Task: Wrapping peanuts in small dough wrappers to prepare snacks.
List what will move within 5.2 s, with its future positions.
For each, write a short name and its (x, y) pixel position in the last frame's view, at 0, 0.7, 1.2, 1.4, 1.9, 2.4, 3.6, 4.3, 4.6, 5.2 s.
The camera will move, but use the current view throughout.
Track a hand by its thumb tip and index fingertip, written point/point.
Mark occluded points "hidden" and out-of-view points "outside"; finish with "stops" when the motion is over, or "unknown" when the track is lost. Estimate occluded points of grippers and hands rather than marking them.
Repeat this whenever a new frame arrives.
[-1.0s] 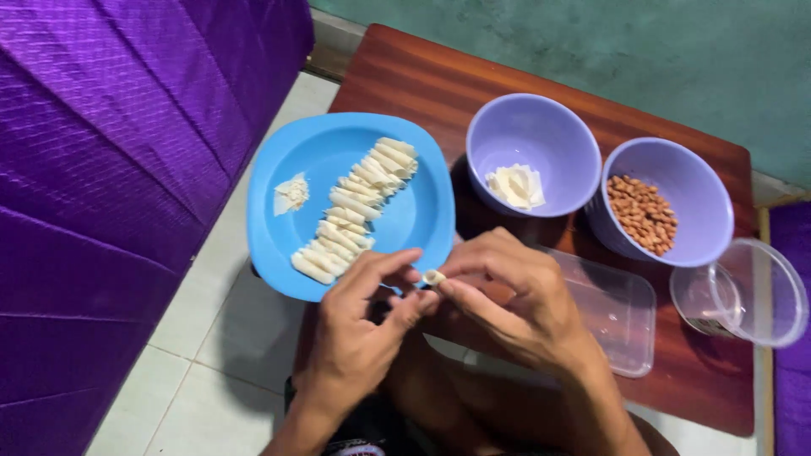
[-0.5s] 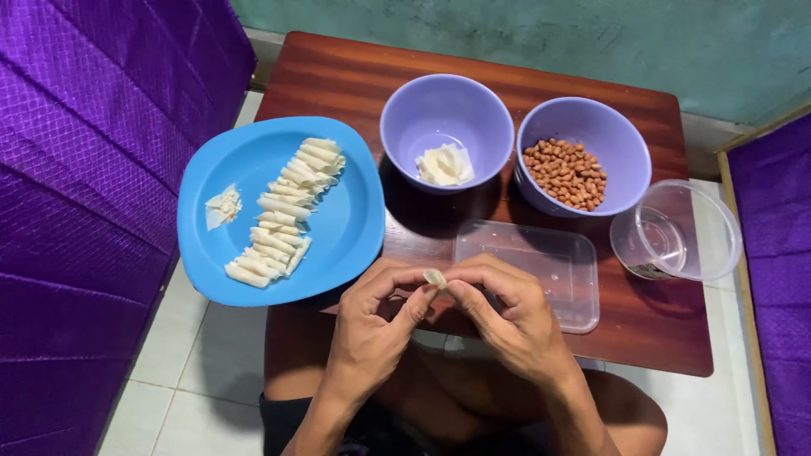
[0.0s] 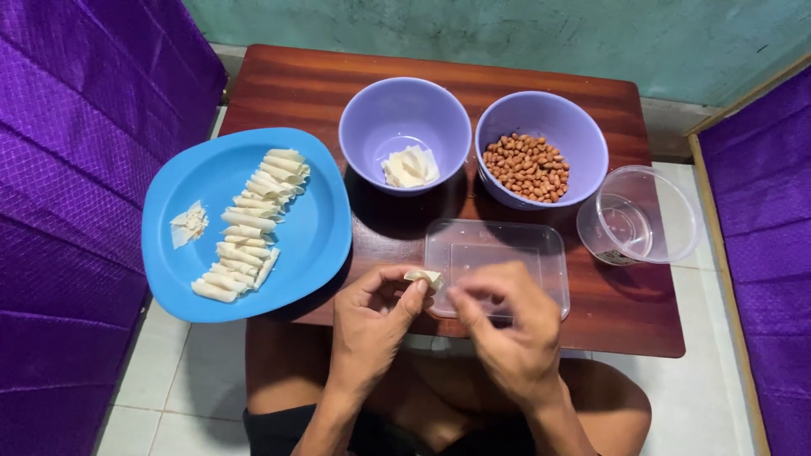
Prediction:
small white dough wrapper with peanut filling: (426, 277) (470, 279) (491, 273) (489, 270) (492, 269) (492, 268) (496, 268) stops
left hand: (425, 293)/(426, 274) (461, 289)/(467, 268) (476, 280)/(478, 265) (485, 288)/(485, 273) (489, 288)/(483, 278) (484, 282)/(482, 281) (499, 283)/(496, 273) (497, 280)/(489, 277) stops
right hand: (452, 298)/(459, 287) (476, 305)/(478, 285) (502, 295)/(502, 282) (495, 283)/(493, 278) (495, 285)/(491, 268) (499, 287)/(492, 276) (501, 279)/(497, 274) (502, 278)/(496, 272) (503, 276)/(496, 273) (501, 269)/(503, 270)

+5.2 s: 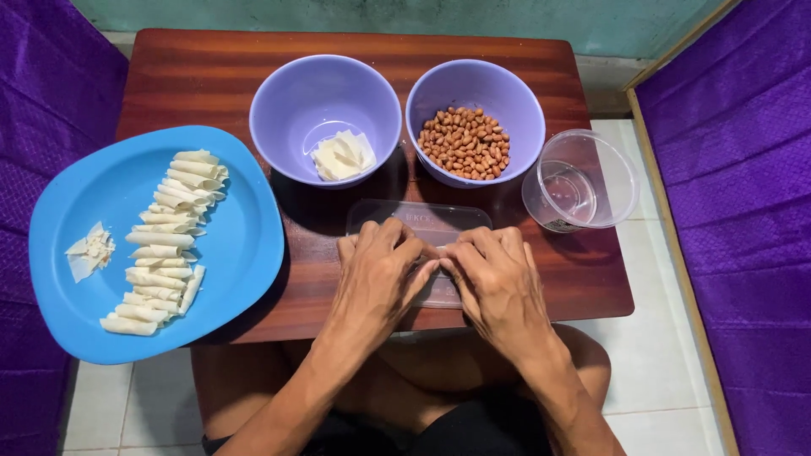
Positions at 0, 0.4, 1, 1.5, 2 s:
small white dough wrapper with peanut filling: (440, 256) (439, 250) (418, 243) (416, 246) (409, 249)
left hand: (438, 265)/(432, 264) (437, 264)/(430, 258) (412, 264)/(417, 246) (414, 261)/(418, 246) (410, 259)/(408, 256)
right hand: (440, 258)/(444, 257) (443, 263)/(442, 262) (428, 255)/(423, 250) (423, 258)/(415, 259) (425, 267)/(415, 255)

